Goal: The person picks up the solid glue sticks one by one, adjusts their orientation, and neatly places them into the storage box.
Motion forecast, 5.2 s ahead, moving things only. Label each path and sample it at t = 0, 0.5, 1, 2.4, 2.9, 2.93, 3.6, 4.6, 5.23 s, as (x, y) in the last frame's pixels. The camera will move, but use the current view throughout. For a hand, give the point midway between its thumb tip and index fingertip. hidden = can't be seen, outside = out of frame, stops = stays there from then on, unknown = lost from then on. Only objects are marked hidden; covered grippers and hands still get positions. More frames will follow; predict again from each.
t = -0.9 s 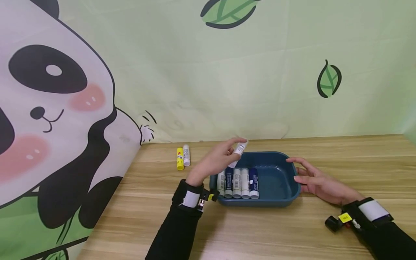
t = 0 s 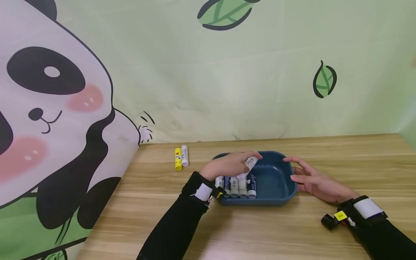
white glue stick with printed label: (249, 166) (259, 174) (261, 181) (261, 186) (260, 186) (260, 186) (260, 182) stops
left hand: (249, 161) (259, 166) (261, 172) (258, 177) (260, 177) (260, 177) (261, 165) (246, 148) (212, 132)

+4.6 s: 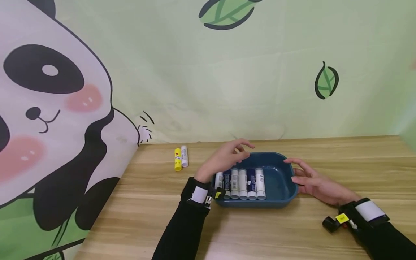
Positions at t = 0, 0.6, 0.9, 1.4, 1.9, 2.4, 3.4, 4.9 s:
left hand: (246, 149) (212, 133) (199, 131) (188, 132) (182, 135) (181, 139) (180, 147) (180, 153)

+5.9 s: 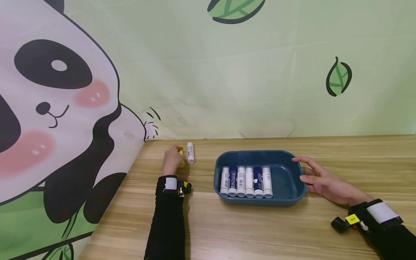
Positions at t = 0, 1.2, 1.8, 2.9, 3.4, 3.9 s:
yellow glue stick: (181, 157) (204, 139) (216, 140) (237, 149) (244, 151) (249, 155)
left hand: (183, 150) (204, 134) (216, 135) (235, 144) (243, 146) (248, 149)

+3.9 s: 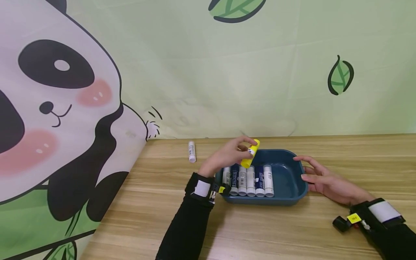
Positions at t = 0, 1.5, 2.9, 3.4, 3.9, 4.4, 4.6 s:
yellow glue stick: (250, 154) (258, 158) (271, 165) (278, 176) (279, 181) (279, 185) (278, 185)
left hand: (249, 149) (256, 154) (270, 161) (277, 171) (279, 175) (275, 178) (275, 177)

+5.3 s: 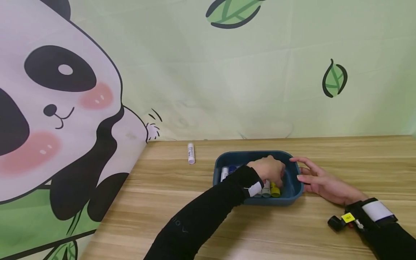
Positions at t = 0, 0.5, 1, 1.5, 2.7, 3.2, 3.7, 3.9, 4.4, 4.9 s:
left hand: (273, 179) (275, 178) (278, 166) (269, 153) (241, 138) (226, 132) (193, 129) (191, 132) (192, 141) (194, 146)

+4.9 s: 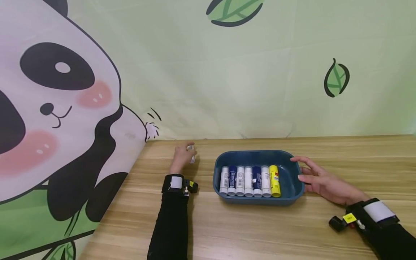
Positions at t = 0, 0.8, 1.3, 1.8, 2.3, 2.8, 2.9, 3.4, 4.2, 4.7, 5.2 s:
small white glue stick: (192, 153) (192, 152) (193, 151) (196, 147) (198, 146) (204, 144) (205, 144) (211, 146) (217, 147) (226, 149) (232, 151)
left hand: (194, 145) (194, 149) (193, 145) (196, 141) (199, 139) (205, 138) (207, 138) (212, 139) (219, 140) (227, 143) (233, 145)

